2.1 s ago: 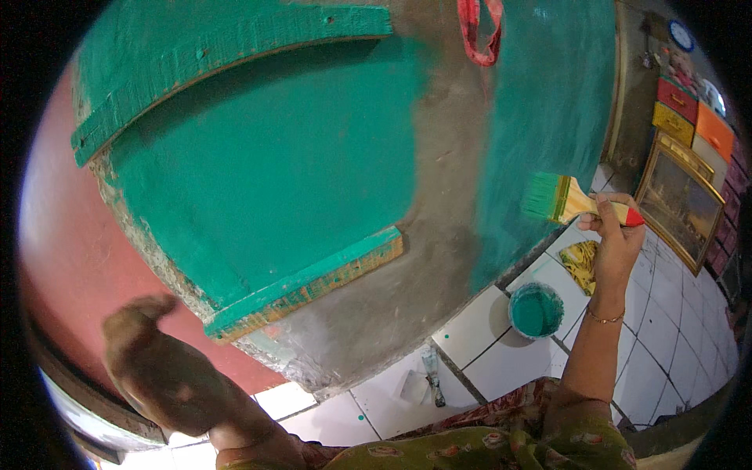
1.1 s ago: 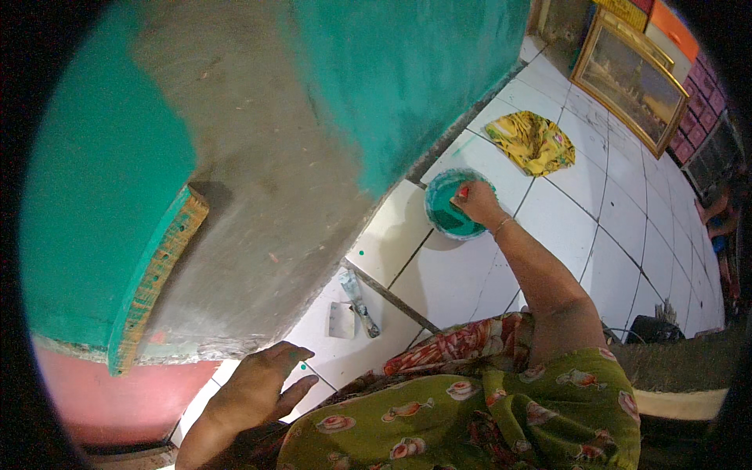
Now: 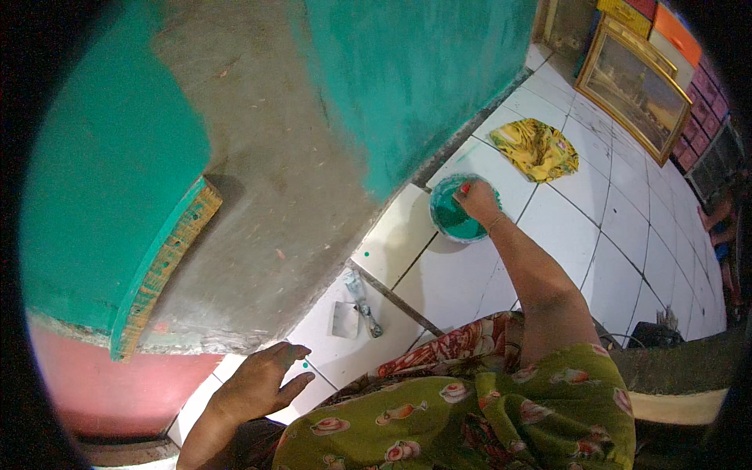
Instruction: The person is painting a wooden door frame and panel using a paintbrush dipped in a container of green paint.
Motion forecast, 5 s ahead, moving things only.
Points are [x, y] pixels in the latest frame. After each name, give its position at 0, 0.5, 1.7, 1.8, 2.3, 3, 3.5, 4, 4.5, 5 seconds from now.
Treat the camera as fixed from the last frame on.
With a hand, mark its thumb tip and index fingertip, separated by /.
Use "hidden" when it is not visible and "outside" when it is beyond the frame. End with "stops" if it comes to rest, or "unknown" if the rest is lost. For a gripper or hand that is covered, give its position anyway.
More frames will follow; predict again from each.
wooden paintbrush with red tip: [462, 195] [473, 187] [508, 157] [511, 150] [355, 58] [286, 162] hidden [253, 167] hidden hidden
left hand: [310, 380]/[305, 356] [310, 379]/[304, 353] [302, 383]/[297, 355] [303, 382]/[297, 354] [295, 381]/[290, 351] [271, 388]/[266, 358] [269, 390]/[263, 358] [265, 396]/[259, 364] unknown
right hand: [458, 195]/[462, 196] [471, 172]/[481, 179] [532, 148]/[522, 152] [535, 142]/[526, 144] [417, 57]/[410, 42] [325, 187]/[310, 177] unknown

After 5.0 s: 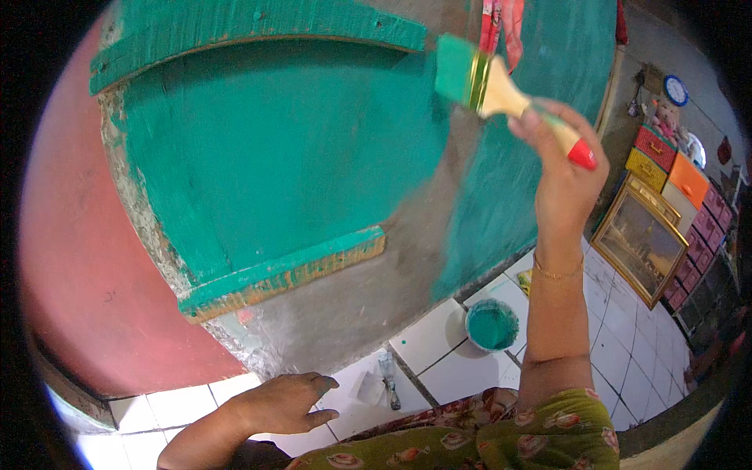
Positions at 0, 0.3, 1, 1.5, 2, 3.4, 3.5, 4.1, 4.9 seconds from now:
wooden paintbrush with red tip: [502, 93] [473, 67] [444, 133] [241, 120] [393, 118] [378, 94] [309, 113] [339, 93] [212, 98]
right hand: [527, 117]/[532, 109] [497, 79]/[499, 73] [463, 160]/[467, 149] [283, 197]/[259, 173] [409, 182]/[399, 160] [396, 156]/[381, 135] [341, 188]/[318, 176] [357, 158]/[341, 140] [244, 167]/[212, 161]

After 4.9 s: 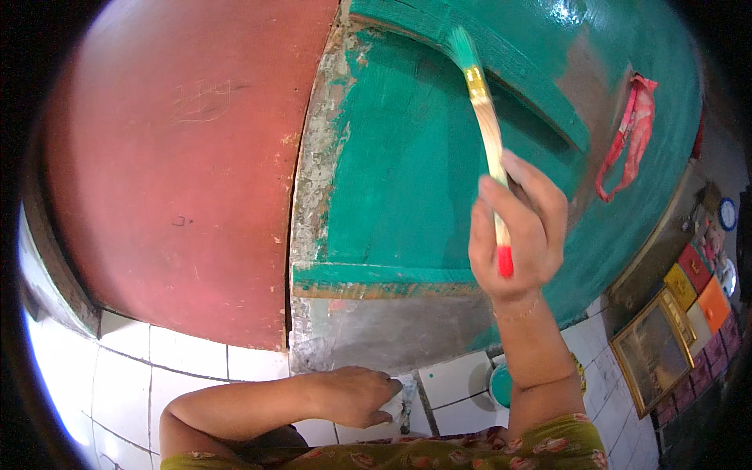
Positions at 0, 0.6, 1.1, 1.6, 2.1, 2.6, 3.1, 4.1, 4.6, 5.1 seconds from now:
wooden paintbrush with red tip: [488, 123] [474, 126] [467, 117] [428, 92] [520, 173] [578, 181] [544, 161] [572, 206] [579, 201] [560, 187]
right hand: [476, 191]/[479, 178] [464, 199]/[467, 182] [470, 183]/[465, 167] [434, 178]/[425, 161] [516, 236]/[518, 228] [567, 223]/[571, 212] [536, 214]/[536, 202] [558, 248]/[563, 238] [568, 242]/[572, 234] [551, 245]/[555, 234]

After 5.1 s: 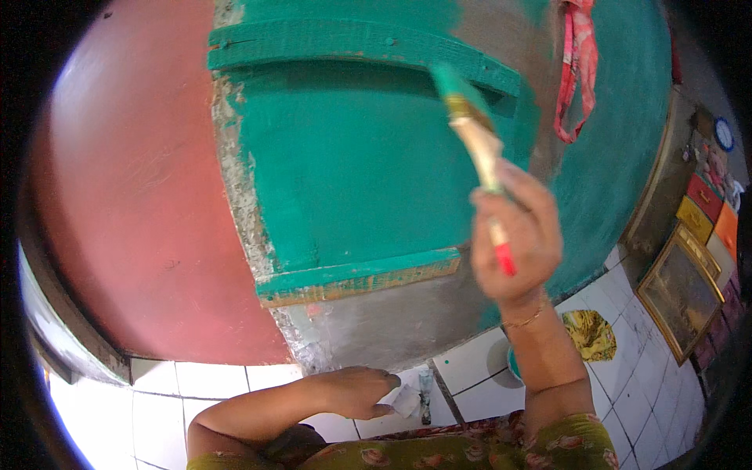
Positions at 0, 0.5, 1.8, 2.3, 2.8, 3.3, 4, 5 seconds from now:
wooden paintbrush with red tip: [477, 141] [248, 122] [532, 111] [549, 120] [343, 188] [379, 111] [436, 174] [469, 328]
left hand: [392, 414]/[393, 386] [384, 412]/[386, 385] [398, 415]/[397, 386] [395, 415]/[395, 387] [396, 416]/[395, 389] [392, 418]/[390, 391] [398, 420]/[397, 394] [401, 427]/[398, 404]
right hand: [487, 207]/[482, 195] [275, 213]/[269, 192] [553, 136]/[561, 133] [562, 142]/[567, 140] [364, 282]/[368, 269] [382, 193]/[380, 186] [442, 239]/[439, 225] [478, 350]/[471, 345]

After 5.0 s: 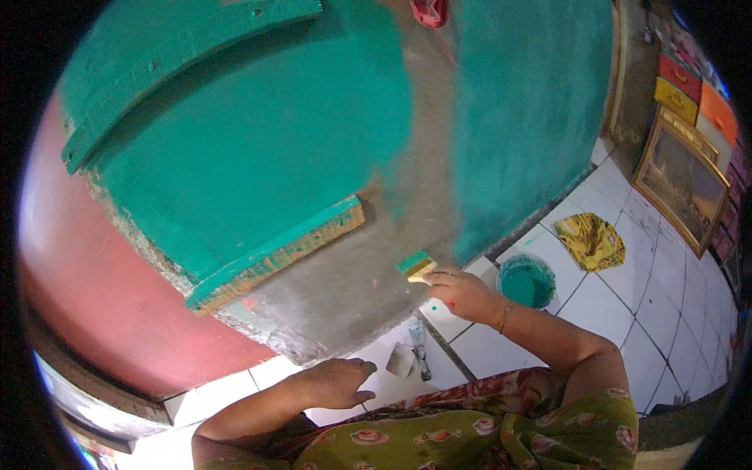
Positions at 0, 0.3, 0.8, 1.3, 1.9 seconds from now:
wooden paintbrush with red tip: [424, 274] [396, 198] [398, 227] [402, 229] [399, 294]
right hand: [442, 295]/[431, 291] [422, 222]/[404, 217] [422, 273]/[412, 263] [412, 257]/[405, 253] [419, 323]/[409, 318]

